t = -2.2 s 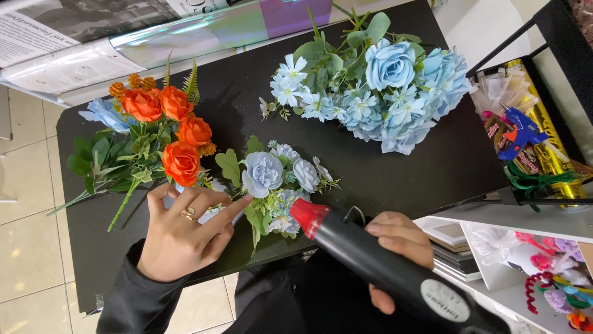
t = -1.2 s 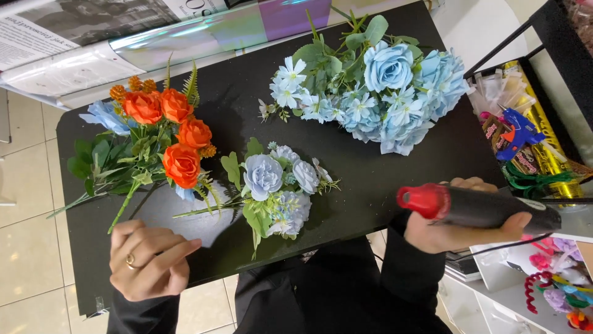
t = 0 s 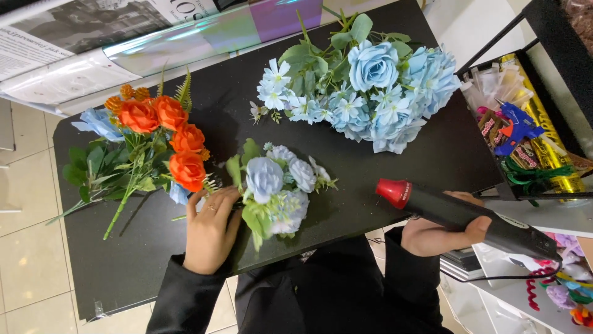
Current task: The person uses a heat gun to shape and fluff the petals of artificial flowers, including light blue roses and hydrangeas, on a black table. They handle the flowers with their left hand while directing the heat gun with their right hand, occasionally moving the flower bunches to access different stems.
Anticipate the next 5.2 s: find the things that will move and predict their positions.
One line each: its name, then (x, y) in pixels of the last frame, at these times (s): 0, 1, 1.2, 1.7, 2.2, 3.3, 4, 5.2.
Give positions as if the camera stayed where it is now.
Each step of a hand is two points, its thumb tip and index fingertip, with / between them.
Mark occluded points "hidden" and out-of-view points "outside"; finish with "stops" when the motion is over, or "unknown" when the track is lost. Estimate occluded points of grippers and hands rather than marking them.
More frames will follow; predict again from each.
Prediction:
black heat gun with red nozzle: (463, 218) (422, 232) (422, 235) (395, 252) (382, 259) (435, 226) (451, 206) (521, 223)
lavender-blue peony bouquet: (271, 193) (245, 218) (244, 212) (188, 219) (198, 219) (272, 237) (274, 237) outside
left hand: (237, 211)/(236, 197) (207, 214)/(210, 211) (207, 211)/(210, 210) (210, 211)/(213, 214) (216, 217)/(219, 225) (230, 208)/(227, 233) (230, 208)/(230, 230) outside
right hand: (484, 219)/(475, 206) (440, 267)/(418, 214) (444, 263)/(408, 218) (399, 283)/(388, 228) (375, 296)/(374, 234) (451, 239)/(415, 205) (469, 208)/(443, 191) (564, 230)/(530, 229)

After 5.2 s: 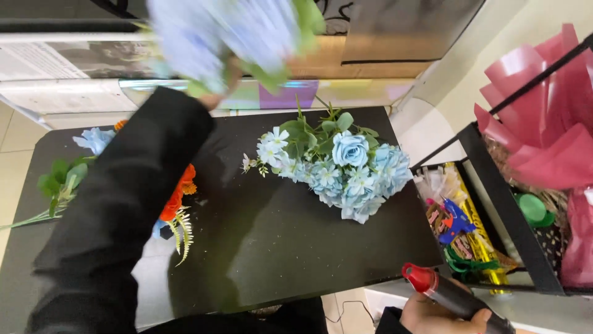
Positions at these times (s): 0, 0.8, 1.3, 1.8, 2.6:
black heat gun with red nozzle: (456, 299) (447, 291) (433, 286) (432, 288) (429, 283)
lavender-blue peony bouquet: (232, 42) (293, 158) (253, 193) (242, 186) (246, 177)
left hand: (320, 18)/(309, 10) (271, 109)/(286, 109) (258, 161)/(267, 139) (262, 131)/(269, 146) (261, 121)/(254, 105)
right hand: (487, 309)/(463, 306) (475, 302)/(462, 290) (440, 268)/(458, 292) (461, 297)/(442, 291) (457, 289)/(443, 282)

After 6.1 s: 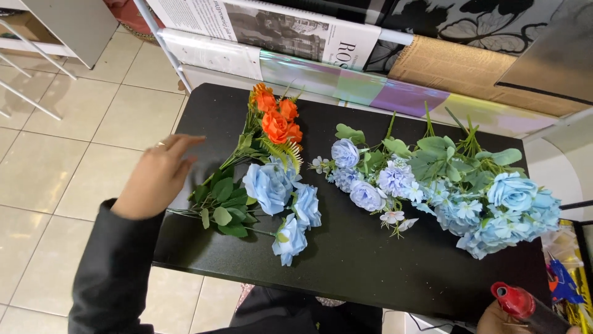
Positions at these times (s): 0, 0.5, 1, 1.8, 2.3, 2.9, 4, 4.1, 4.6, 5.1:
black heat gun with red nozzle: hidden (526, 314) (523, 320) (505, 313) (509, 314) (472, 315) (482, 328) (477, 330) outside outside
blue rose bunch with dark leaves: (255, 202) (255, 202) (255, 202) (257, 202) (291, 206) (294, 208) (304, 209) stops

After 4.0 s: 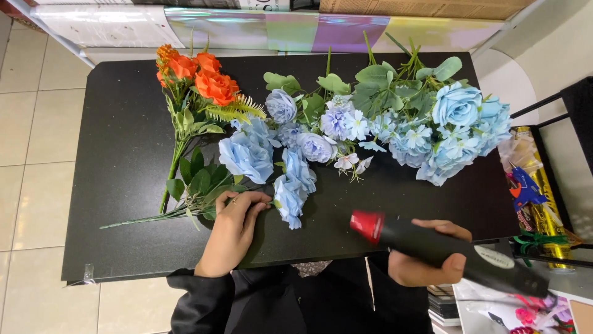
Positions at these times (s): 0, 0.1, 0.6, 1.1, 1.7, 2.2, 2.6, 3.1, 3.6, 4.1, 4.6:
black heat gun with red nozzle: (445, 254) (440, 258) (417, 281) (405, 274) (399, 273) (398, 268) (399, 265) (469, 261) (436, 271) (407, 267) (393, 267)
left hand: (260, 207)/(268, 201) (259, 207)/(268, 201) (256, 210)/(268, 208) (255, 209)/(267, 208) (285, 229)/(277, 220) (273, 226)/(265, 228) (271, 225)/(266, 228) (210, 249)/(215, 250) (286, 237)/(282, 232) (274, 234)/(273, 233) (269, 237)/(270, 235)
right hand: (460, 257)/(440, 238) (450, 260)/(435, 239) (431, 310)/(416, 258) (420, 296)/(412, 256) (399, 282)/(392, 248) (403, 281)/(392, 242) (399, 279)/(393, 240) (496, 281)/(474, 250) (448, 296)/(431, 248) (401, 279)/(392, 243) (385, 283)/(382, 240)

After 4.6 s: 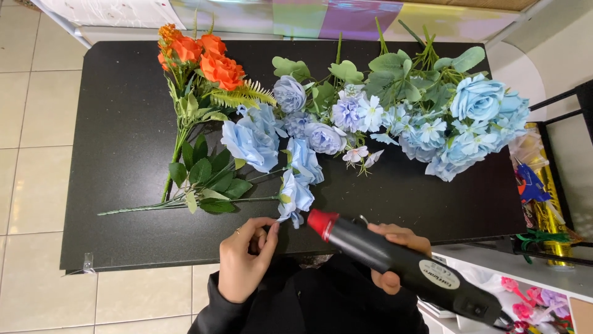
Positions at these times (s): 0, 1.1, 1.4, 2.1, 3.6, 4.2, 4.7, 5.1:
black heat gun with red nozzle: (403, 263) (440, 257) (424, 255) (401, 259) (431, 258) (461, 264) (490, 264) (486, 263)
left hand: (276, 229)/(276, 226) (300, 233)/(294, 229) (284, 227)/(283, 228) (270, 229)/(269, 228) (240, 273)/(248, 271) (289, 229)/(280, 225) (275, 226)/(289, 214) (296, 223)/(295, 216)
right hand: (395, 280)/(392, 235) (451, 266)/(433, 239) (427, 262)/(411, 233) (389, 275)/(388, 233) (431, 264)/(436, 237) (475, 272)/(456, 245) (510, 271)/(494, 250) (508, 269)/(491, 247)

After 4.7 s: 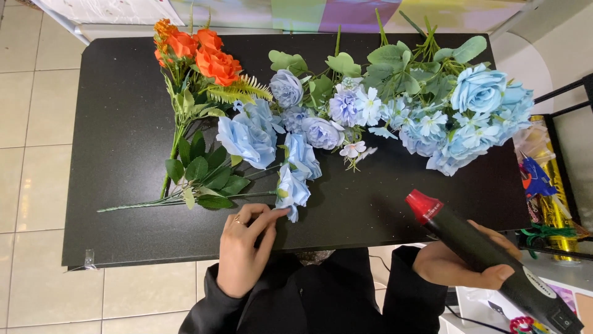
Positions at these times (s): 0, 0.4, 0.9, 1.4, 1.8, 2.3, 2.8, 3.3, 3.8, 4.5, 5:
black heat gun with red nozzle: (489, 260) (486, 259) (483, 256) (481, 253) (481, 251) (480, 251) (478, 249) (453, 255) (398, 270) (466, 262) (424, 259)
left hand: (272, 223)/(285, 211) (293, 219)/(291, 212) (297, 219)/(294, 213) (284, 226)/(281, 224) (292, 220)/(292, 216) (297, 216)/(294, 211) (284, 217)/(280, 216) (267, 220)/(267, 215) (265, 218)/(265, 215) (242, 233)/(244, 225) (276, 206)/(270, 203)
right hand: (510, 268)/(494, 245) (508, 265)/(491, 243) (500, 260)/(483, 235) (496, 254)/(479, 233) (495, 255)/(479, 231) (494, 251)/(477, 230) (492, 250)/(475, 228) (465, 268)/(447, 233) (387, 288)/(391, 244) (478, 274)/(470, 245) (420, 270)/(416, 231)

